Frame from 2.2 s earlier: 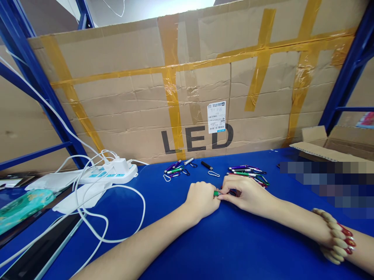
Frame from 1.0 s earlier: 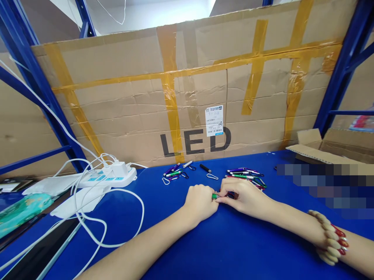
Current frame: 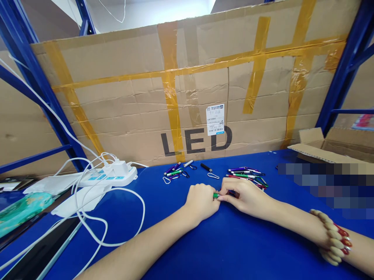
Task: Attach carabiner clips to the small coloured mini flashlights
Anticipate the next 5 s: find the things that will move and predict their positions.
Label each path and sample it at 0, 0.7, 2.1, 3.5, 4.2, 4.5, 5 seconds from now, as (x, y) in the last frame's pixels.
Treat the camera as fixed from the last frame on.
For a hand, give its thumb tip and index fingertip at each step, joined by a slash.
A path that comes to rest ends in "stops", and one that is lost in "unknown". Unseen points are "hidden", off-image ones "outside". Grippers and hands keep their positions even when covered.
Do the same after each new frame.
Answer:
green mini flashlight: (215, 195) (215, 195) (220, 182) (225, 186) stops
left hand: (217, 196)/(214, 200) (217, 197)/(214, 200) (223, 187)/(224, 183) (224, 190)/(231, 185) stops
right hand: (218, 196)/(223, 201) (218, 197)/(223, 201) (224, 182)/(229, 182) (226, 183)/(228, 185) (229, 186)/(229, 184) (229, 188)/(231, 185) (228, 186)/(229, 183)

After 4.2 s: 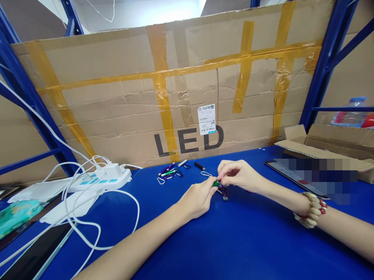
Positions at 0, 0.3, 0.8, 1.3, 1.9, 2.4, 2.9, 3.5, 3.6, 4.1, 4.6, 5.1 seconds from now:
left hand: (215, 189)/(222, 183) (216, 190)/(221, 185) (216, 189)/(221, 184) (216, 188)/(221, 185) (216, 189)/(223, 184) (217, 188)/(223, 182) (216, 187)/(220, 179) (215, 187)/(221, 181) (215, 188)/(221, 181) (214, 189)/(220, 183) (210, 185)/(213, 185) (210, 194)/(214, 195)
right hand: (219, 183)/(219, 181) (219, 185)/(221, 182) (218, 183)/(219, 180) (217, 182)/(222, 183) (216, 181)/(224, 183) (217, 180)/(223, 182) (214, 177)/(222, 184) (214, 180)/(225, 185) (214, 181)/(224, 185) (214, 182)/(225, 186) (211, 181)/(218, 185) (211, 193)/(215, 188)

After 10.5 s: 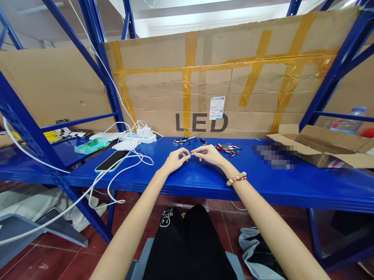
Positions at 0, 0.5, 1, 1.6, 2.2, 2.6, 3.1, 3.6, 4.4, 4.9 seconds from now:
left hand: (190, 156)/(190, 155) (191, 158)/(191, 157) (191, 160)/(192, 158) (191, 160)/(194, 157) (189, 157)/(192, 155) (190, 159)/(193, 157) (191, 161)/(195, 161) (191, 162)/(194, 162) (192, 161)/(194, 161) (191, 158)/(193, 156)
right hand: (193, 154)/(191, 153) (194, 155)/(191, 151) (194, 157)/(191, 152) (193, 157)/(191, 154) (193, 156)/(192, 153) (193, 158)/(194, 157) (193, 160)/(195, 160) (194, 162)/(196, 161) (192, 159)/(195, 161) (193, 152)/(196, 157)

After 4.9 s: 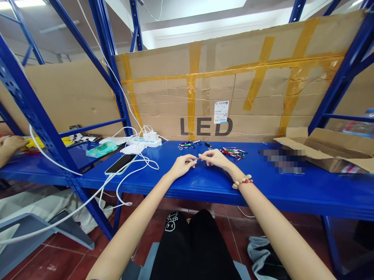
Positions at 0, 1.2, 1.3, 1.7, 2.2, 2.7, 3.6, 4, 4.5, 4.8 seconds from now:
right hand: (198, 156)/(201, 161) (202, 164)/(200, 161) (201, 164)/(200, 161) (202, 164)/(199, 161) (201, 164)/(200, 162) (199, 156)/(198, 155) (201, 161)/(204, 159) stops

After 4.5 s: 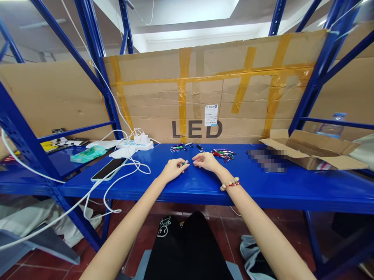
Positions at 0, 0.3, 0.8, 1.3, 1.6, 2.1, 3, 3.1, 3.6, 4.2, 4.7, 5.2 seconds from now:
right hand: (194, 164)/(191, 161) (193, 165)/(191, 163) (190, 167)/(186, 163) (188, 167)/(186, 167) (189, 169)/(188, 168) (189, 169)/(187, 168) (189, 168)/(188, 166) (189, 168)/(189, 167) (189, 167)/(189, 166) (187, 161)/(186, 161) (203, 153)/(203, 151) (199, 159)/(200, 157)

